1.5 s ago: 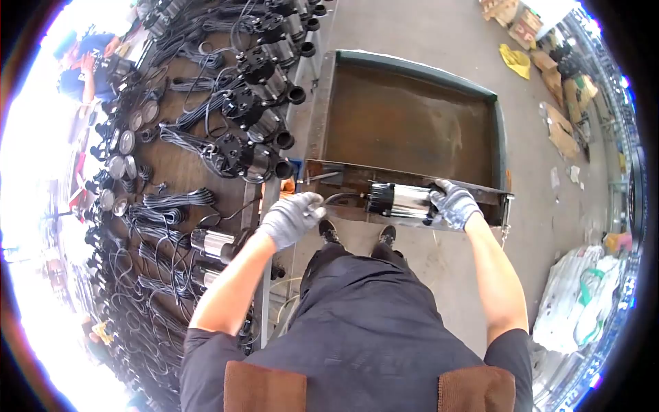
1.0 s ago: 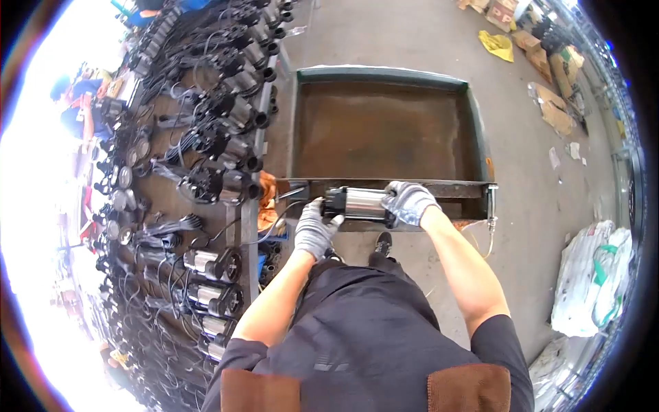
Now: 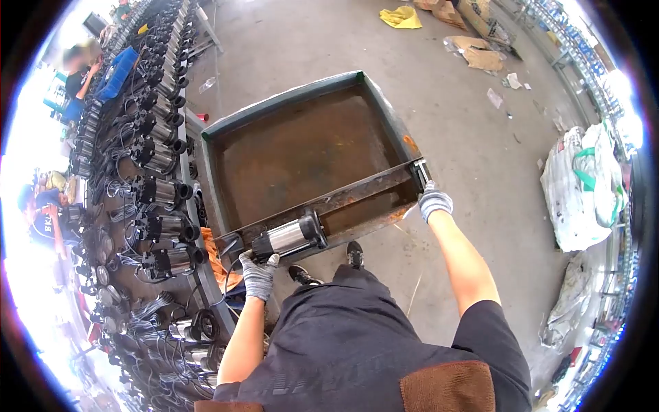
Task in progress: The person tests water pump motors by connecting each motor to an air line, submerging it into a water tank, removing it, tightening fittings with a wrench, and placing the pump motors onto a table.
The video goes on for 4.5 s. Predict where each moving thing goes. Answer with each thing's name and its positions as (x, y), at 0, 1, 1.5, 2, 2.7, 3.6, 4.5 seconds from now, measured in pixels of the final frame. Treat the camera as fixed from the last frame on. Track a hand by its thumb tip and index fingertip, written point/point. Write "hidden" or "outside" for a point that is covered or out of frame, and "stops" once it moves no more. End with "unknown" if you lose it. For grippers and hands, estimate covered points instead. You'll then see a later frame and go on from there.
metal T-handle fitting: (422, 178) (340, 226) stops
right hand: (429, 181)/(431, 198) (350, 220)/(348, 220) (339, 219)/(336, 219) (337, 215)/(339, 216) (341, 210)/(334, 209) (334, 219)/(335, 216) (336, 213)/(339, 223)

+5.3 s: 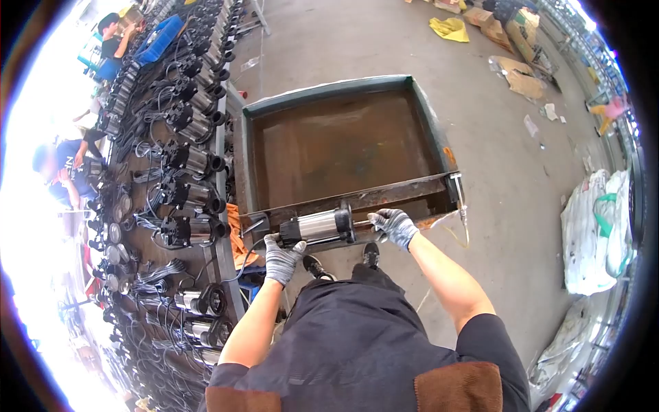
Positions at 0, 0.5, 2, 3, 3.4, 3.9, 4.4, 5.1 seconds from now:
metal T-handle fitting: (253, 226) (253, 226) (253, 226) (253, 226) (253, 226) (253, 226) (256, 226) (270, 238)
air line nozzle with hose: (461, 202) (461, 202) (397, 244) (460, 214) (459, 206) stops
left hand: (303, 242)/(282, 234) (302, 244)/(282, 234) (303, 240)/(281, 235) (305, 240)/(283, 232) (304, 240)/(283, 233) (246, 237)/(238, 225) (245, 233)/(243, 229) (257, 236)/(261, 236)
right hand: (367, 214)/(372, 223) (448, 198)/(456, 196) (389, 214)/(386, 214) (452, 184)/(452, 187) (450, 178)/(456, 178) (361, 196)/(364, 192) (339, 199)/(340, 200) (341, 199)/(341, 202)

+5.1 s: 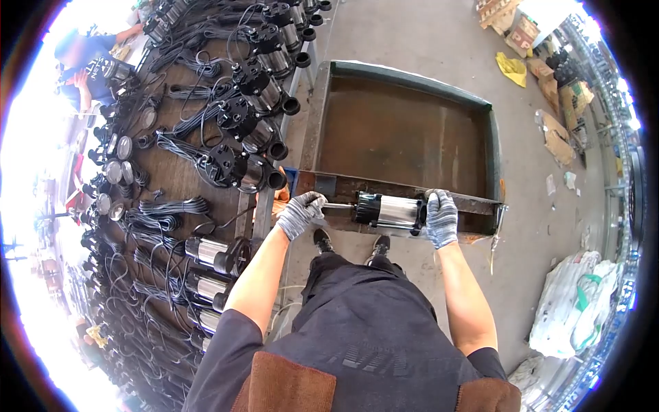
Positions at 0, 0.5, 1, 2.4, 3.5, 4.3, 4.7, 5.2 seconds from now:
left hand: (323, 200)/(325, 201) (323, 192)/(329, 195) (328, 207)/(330, 194) (328, 206)/(329, 196) (324, 206)/(331, 188) (324, 192)/(322, 207) (326, 203)/(326, 199) (309, 202)/(306, 187)
right hand: (434, 194)/(430, 196) (429, 194)/(427, 195) (425, 189)/(426, 192) (425, 190)/(427, 191) (426, 191)/(428, 195) (427, 191)/(428, 194) (421, 192)/(423, 194) (486, 209)/(486, 212)

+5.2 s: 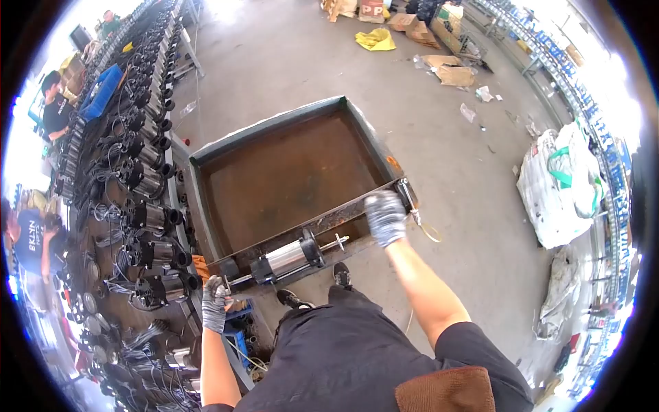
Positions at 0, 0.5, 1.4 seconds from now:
air line nozzle with hose: (412, 205) (387, 210) (223, 305)
left hand: (221, 287)/(214, 276) (235, 284)/(228, 275) (205, 277)/(213, 284)
right hand: (371, 202)/(375, 204) (382, 216)/(382, 222) (283, 244)/(285, 239)

